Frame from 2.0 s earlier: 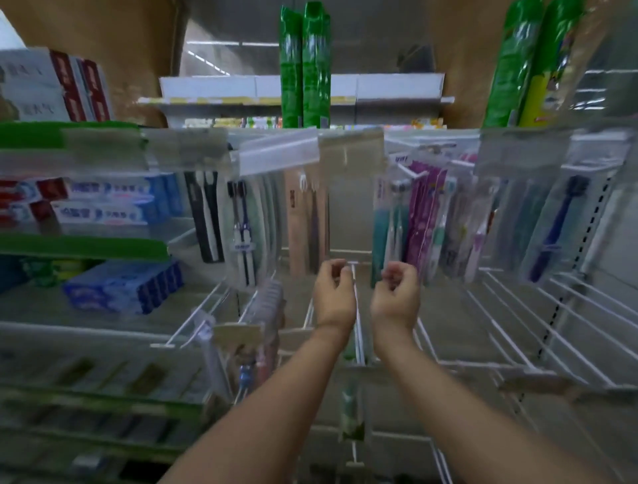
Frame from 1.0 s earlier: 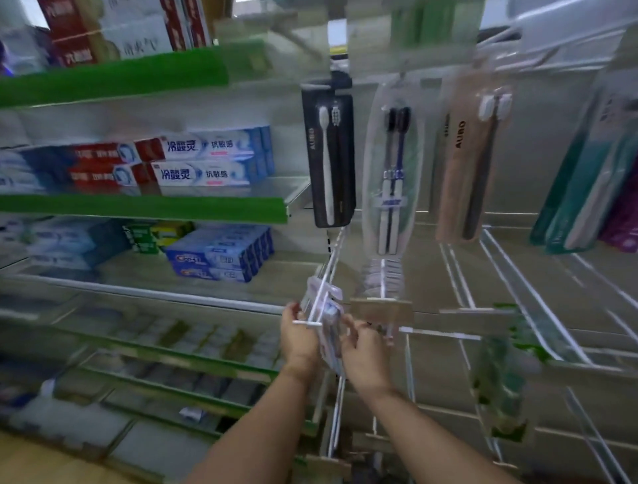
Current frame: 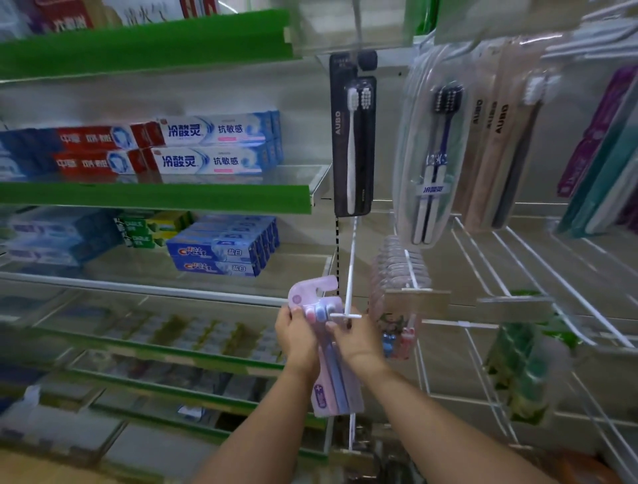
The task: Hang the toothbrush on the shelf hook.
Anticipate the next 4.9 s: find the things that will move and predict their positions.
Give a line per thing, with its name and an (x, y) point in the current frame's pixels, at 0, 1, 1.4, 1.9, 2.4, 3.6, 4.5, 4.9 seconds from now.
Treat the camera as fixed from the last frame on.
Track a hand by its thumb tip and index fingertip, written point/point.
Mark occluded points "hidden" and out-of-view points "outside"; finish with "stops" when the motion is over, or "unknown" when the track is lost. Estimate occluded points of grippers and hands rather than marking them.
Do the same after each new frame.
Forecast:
pink three-toothbrush pack: (326, 347) outside outside (604, 171) (631, 160) (579, 143) (569, 144) (569, 144)
left hand: (297, 311)/(310, 314) (625, 277)/(628, 290) outside (579, 173)/(576, 142) (618, 151)/(601, 123) (554, 198)/(531, 179) (560, 377)/(554, 358) (550, 334)/(534, 314)
right hand: (323, 318)/(322, 318) outside outside (601, 146)/(610, 155) outside (631, 176)/(618, 169) outside (569, 352)/(570, 331)

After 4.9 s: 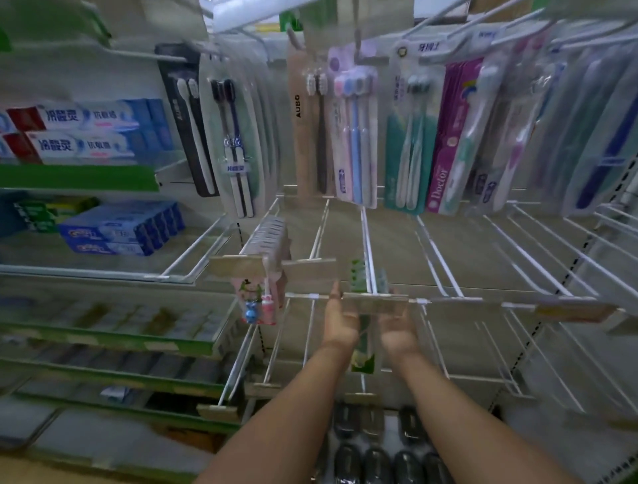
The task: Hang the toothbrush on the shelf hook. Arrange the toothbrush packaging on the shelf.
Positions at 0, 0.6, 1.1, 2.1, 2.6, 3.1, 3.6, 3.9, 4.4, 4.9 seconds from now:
green toothbrush pack: hidden hidden hidden (329, 400) (313, 346) (317, 337) (324, 344) (325, 352) (314, 326) (316, 308)
green toothbrush pack: (364, 337) (358, 345) (363, 352) (312, 400) (297, 346) (304, 335) (309, 342) (303, 350) (281, 340) (287, 327)
left hand: (357, 292)/(352, 277) (364, 306)/(367, 299) (372, 318)/(373, 307) (321, 349)/(326, 342) (308, 308)/(313, 304) (316, 285)/(320, 284) (309, 292)/(312, 280) (301, 292)/(307, 282) (286, 293)/(290, 287) (295, 283)/(298, 279)
right hand: (383, 309)/(385, 291) (374, 306)/(385, 300) (374, 320)/(382, 303) (331, 353)/(328, 341) (325, 306)/(318, 303) (335, 287)/(329, 285) (330, 299)/(324, 301) (321, 296)/(318, 289) (308, 274)/(309, 273) (314, 281)/(314, 266)

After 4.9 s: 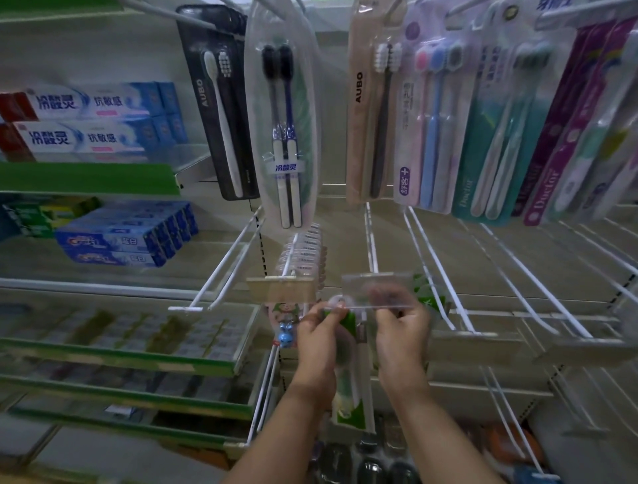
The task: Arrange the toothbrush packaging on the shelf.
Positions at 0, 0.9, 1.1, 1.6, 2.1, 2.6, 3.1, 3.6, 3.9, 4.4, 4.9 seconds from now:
green toothbrush pack: (377, 339) (372, 328) (373, 328) (376, 324) hidden hidden hidden hidden hidden hidden hidden
green toothbrush pack: (347, 367) (351, 366) (353, 362) (358, 357) (374, 366) (371, 356) (373, 341) (376, 346) (378, 329) (371, 325) (369, 328)
left hand: (346, 307)/(353, 304) (359, 310)/(361, 309) (361, 309)/(366, 306) (358, 312)/(369, 302) (371, 318)/(380, 311) (367, 308)/(370, 298) (368, 289)/(372, 285) (367, 300)/(380, 287) (370, 292)/(381, 286) (363, 279)/(366, 275) (376, 329)/(378, 318)
right hand: (371, 305)/(372, 288) (384, 277)/(374, 274) (378, 281)/(376, 277) (382, 277)/(378, 272) (388, 302)/(393, 279) (379, 304)/(374, 299) (379, 284)/(379, 289) (388, 307)/(388, 289) (383, 291)/(381, 283) (382, 283)/(379, 276) (441, 350)/(434, 356)

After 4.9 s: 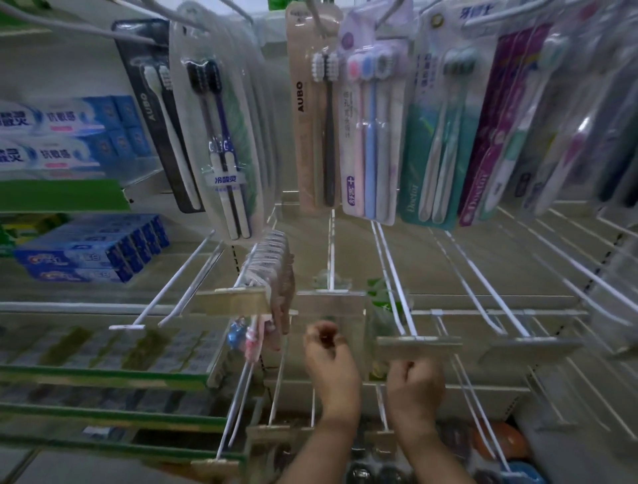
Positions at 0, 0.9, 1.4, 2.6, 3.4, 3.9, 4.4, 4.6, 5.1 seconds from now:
green toothbrush pack: (383, 344) (388, 369) (395, 425) (346, 475) (331, 361) (330, 335) (334, 331) (337, 329) hidden
green toothbrush pack: hidden hidden hidden (311, 455) (294, 386) (306, 387) (306, 373) (308, 370) (320, 354)
left hand: (337, 336)/(337, 325) (388, 315)/(386, 297) (402, 365)/(389, 338) (304, 370)/(319, 375) (292, 339)/(303, 353) (303, 340)/(313, 351) (303, 329)/(317, 335) (308, 323)/(322, 328) (319, 323)/(330, 324)
right hand: (400, 354)/(395, 360) (384, 321)/(393, 309) (403, 375)/(397, 346) (351, 379)/(346, 380) (330, 312)/(328, 302) (326, 297)/(327, 293) (330, 292)/(331, 289) (331, 289)/(327, 284) (347, 281)/(347, 279)

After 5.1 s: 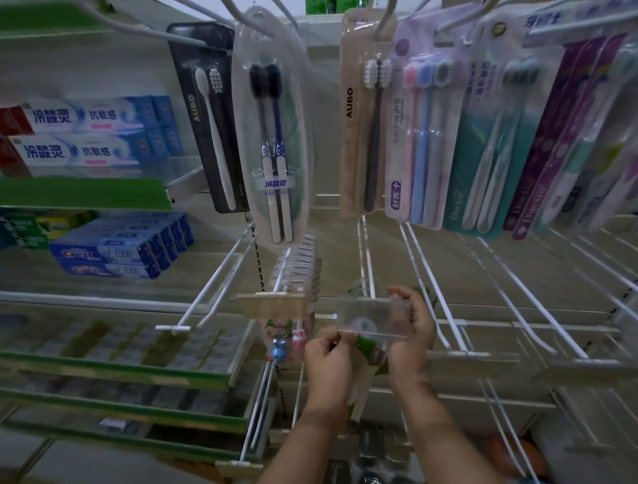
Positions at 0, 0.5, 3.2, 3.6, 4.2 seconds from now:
green toothbrush pack: (364, 364) (364, 355) (360, 285) stops
green toothbrush pack: (427, 301) (427, 301) (446, 438) (396, 449) (375, 388)
left hand: (354, 331)/(367, 333) (356, 318)/(366, 315) (442, 366)/(453, 367) (383, 360)/(390, 361) (355, 309)/(352, 296)
right hand: (385, 289)/(386, 287) (367, 318)/(368, 306) unknown

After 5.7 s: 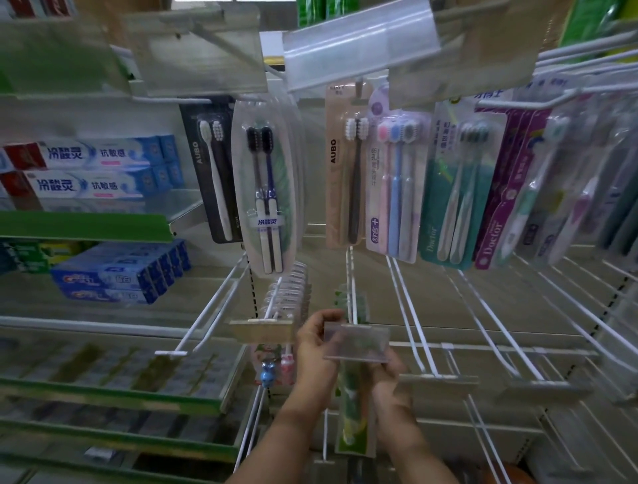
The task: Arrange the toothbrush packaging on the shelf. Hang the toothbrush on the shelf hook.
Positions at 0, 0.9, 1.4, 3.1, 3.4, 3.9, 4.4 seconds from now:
green toothbrush pack: (355, 394) (352, 388) (351, 367) hidden hidden hidden hidden
clear oval twin toothbrush pack: (265, 188) (265, 188) (265, 188) (276, 204) (281, 199) (286, 191) (291, 184)
left hand: (349, 326)/(346, 315) (349, 327)/(350, 320) (343, 314)/(344, 308) (238, 122)/(247, 119) (250, 99)/(271, 111) unknown
right hand: (365, 350)/(355, 347) (362, 347)/(354, 339) (351, 330)/(351, 329) (264, 118)/(292, 115) (274, 98)/(264, 109) unknown

